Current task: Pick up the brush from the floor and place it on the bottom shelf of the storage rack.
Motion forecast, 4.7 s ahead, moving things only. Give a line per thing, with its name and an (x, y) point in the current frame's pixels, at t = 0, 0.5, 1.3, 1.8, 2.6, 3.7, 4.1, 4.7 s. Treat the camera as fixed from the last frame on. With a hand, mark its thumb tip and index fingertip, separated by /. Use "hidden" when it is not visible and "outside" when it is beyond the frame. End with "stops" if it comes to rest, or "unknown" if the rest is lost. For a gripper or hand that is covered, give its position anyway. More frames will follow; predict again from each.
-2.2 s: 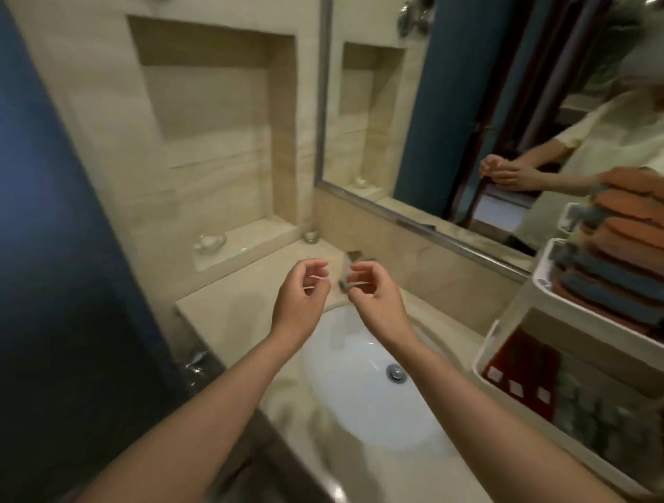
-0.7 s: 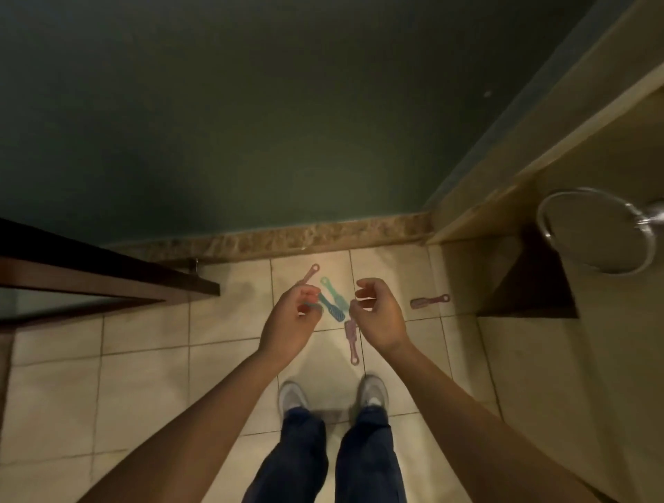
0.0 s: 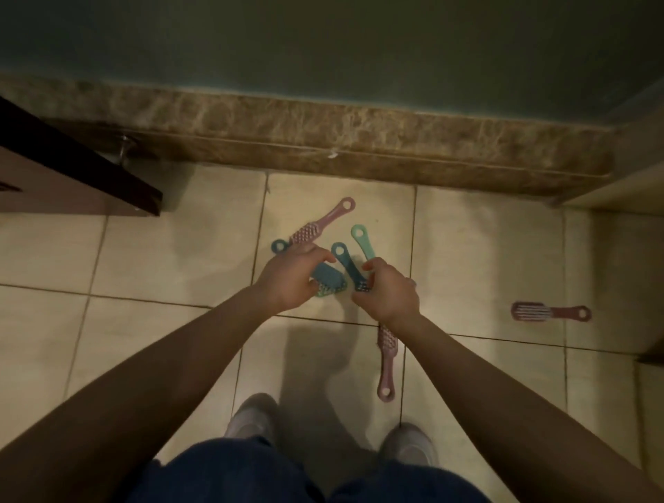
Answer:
blue scrub brush: (314, 270) (310, 271) (321, 238) hidden hidden hidden hidden hidden
blue scrub brush: (351, 268) (348, 272) (398, 219) hidden hidden hidden hidden hidden
left hand: (315, 283)/(331, 257) (315, 283)/(332, 262) (332, 254)/(326, 232) unknown
right hand: (353, 292)/(362, 266) (360, 284)/(365, 278) (372, 247)/(380, 249) unknown

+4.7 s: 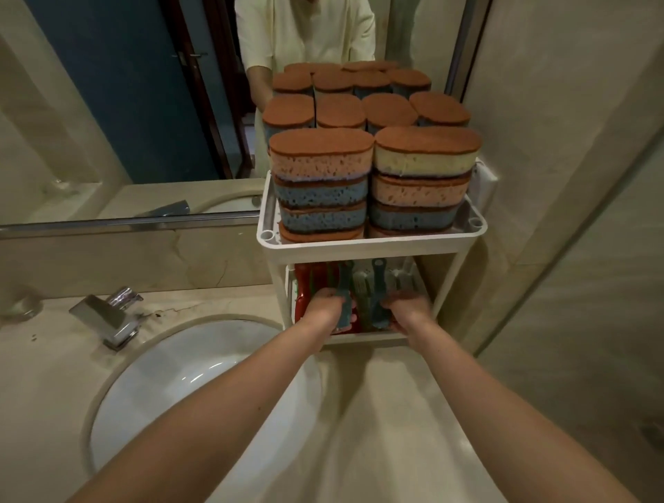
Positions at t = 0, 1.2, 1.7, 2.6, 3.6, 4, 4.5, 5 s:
blue scrub brush: (344, 294) (365, 296) (364, 302) stops
left hand: (345, 292)/(348, 293) (362, 292)/(366, 284) (364, 294)/(365, 287) (280, 359)/(287, 344) outside outside outside outside
right hand: (383, 300)/(382, 294) (371, 289)/(370, 289) (388, 303)/(386, 309) (316, 363)/(314, 349) outside outside outside outside

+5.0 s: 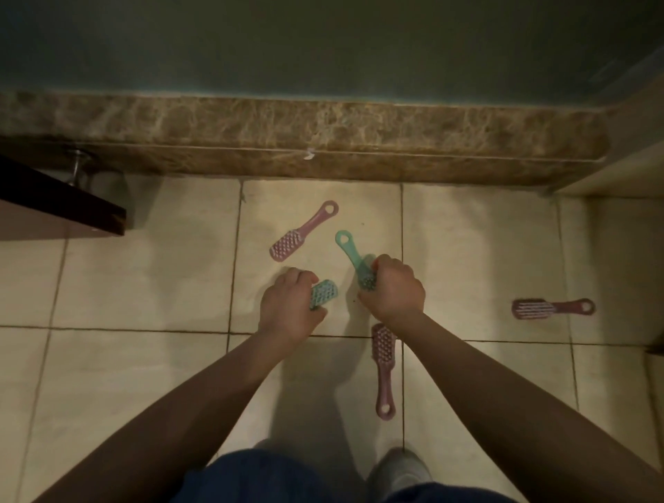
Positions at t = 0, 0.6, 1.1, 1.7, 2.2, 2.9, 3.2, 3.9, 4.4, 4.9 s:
mint green scrub brush: (314, 298) (313, 278) (339, 200) hidden hidden hidden hidden hidden hidden hidden
mint green scrub brush: (357, 260) (345, 255) (519, 160) hidden hidden hidden hidden hidden hidden hidden
left hand: (324, 307)/(314, 278) (320, 291)/(317, 278) (338, 220)/(338, 220) unknown
right hand: (364, 288)/(376, 270) (348, 271)/(359, 276) (461, 256)/(467, 247) unknown

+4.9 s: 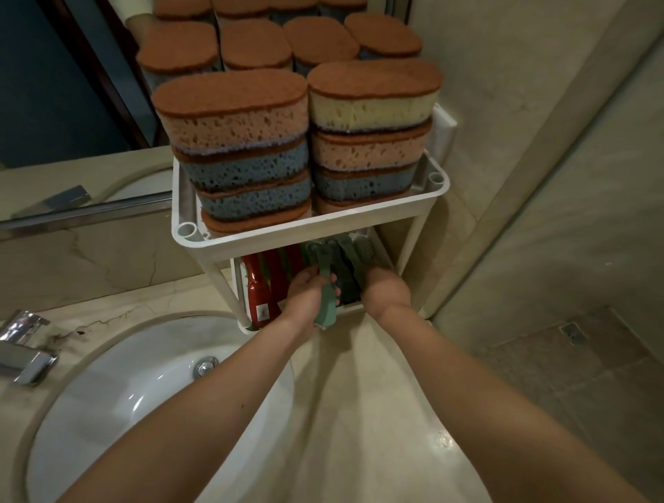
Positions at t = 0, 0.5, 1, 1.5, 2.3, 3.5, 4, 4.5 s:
mint green scrub brush: (326, 288) (356, 268) (372, 265) stops
left hand: (323, 276)/(327, 267) (355, 261)/(354, 241) (362, 274)/(361, 254) (364, 278)/(365, 260) (367, 288)/(371, 260) (362, 283)/(370, 270) (309, 320)/(319, 299) outside/(135, 479)
right hand: (368, 286)/(366, 284) (370, 284)/(369, 289) (389, 288)/(390, 284) (391, 290)/(390, 284) (385, 299)/(377, 287) (373, 289)/(372, 289) (340, 312)/(334, 301) (183, 469)/(171, 451)

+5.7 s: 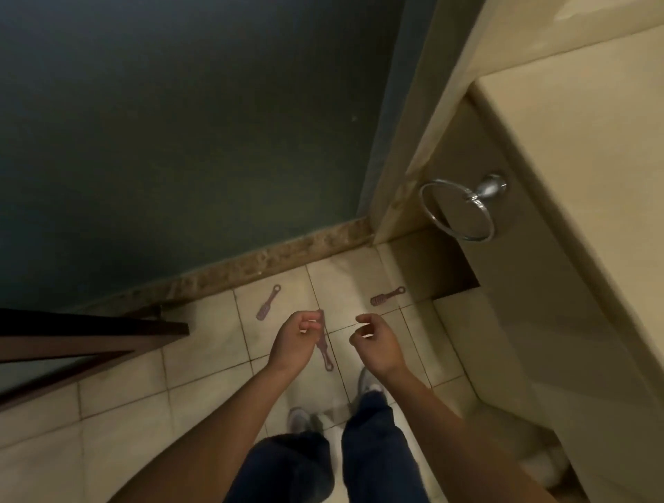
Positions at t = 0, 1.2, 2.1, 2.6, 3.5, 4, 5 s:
pink scrub brush: (322, 324) (319, 326) (315, 328) (311, 304) (369, 286) (595, 359) outside
pink scrub brush: (325, 352) (319, 349) (322, 324) (335, 310) (461, 347) outside outside
left hand: (313, 330)/(325, 322) (318, 335)/(320, 336) (305, 313)/(313, 318) (304, 286)/(312, 293) (377, 233)/(392, 255) (628, 346)/(650, 327) outside
right hand: (352, 334)/(353, 318) (322, 339)/(318, 335) (317, 322)/(316, 321) (327, 285)/(325, 293) (466, 256)/(436, 267) outside outside

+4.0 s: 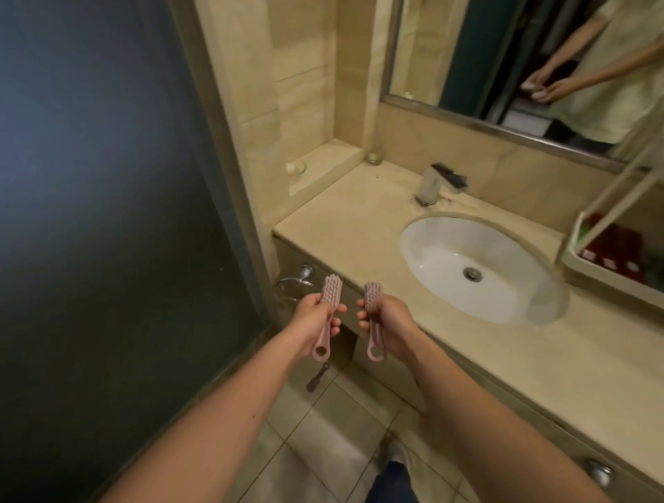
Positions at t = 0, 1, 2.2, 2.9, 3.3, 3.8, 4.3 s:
pink scrub brush: (327, 316) (614, 262) (640, 255) (663, 266) stops
pink scrub brush: (375, 322) outside (658, 265) outside outside outside outside
left hand: (332, 306)/(334, 297) (616, 257)/(622, 257) (644, 255)/(651, 248) outside (662, 269)/outside (632, 259)/(637, 248) (479, 244)/(482, 237)
right hand: (372, 315)/(362, 305) (662, 268)/(648, 264) (660, 261)/(659, 265) outside outside outside (508, 248)/(507, 237)

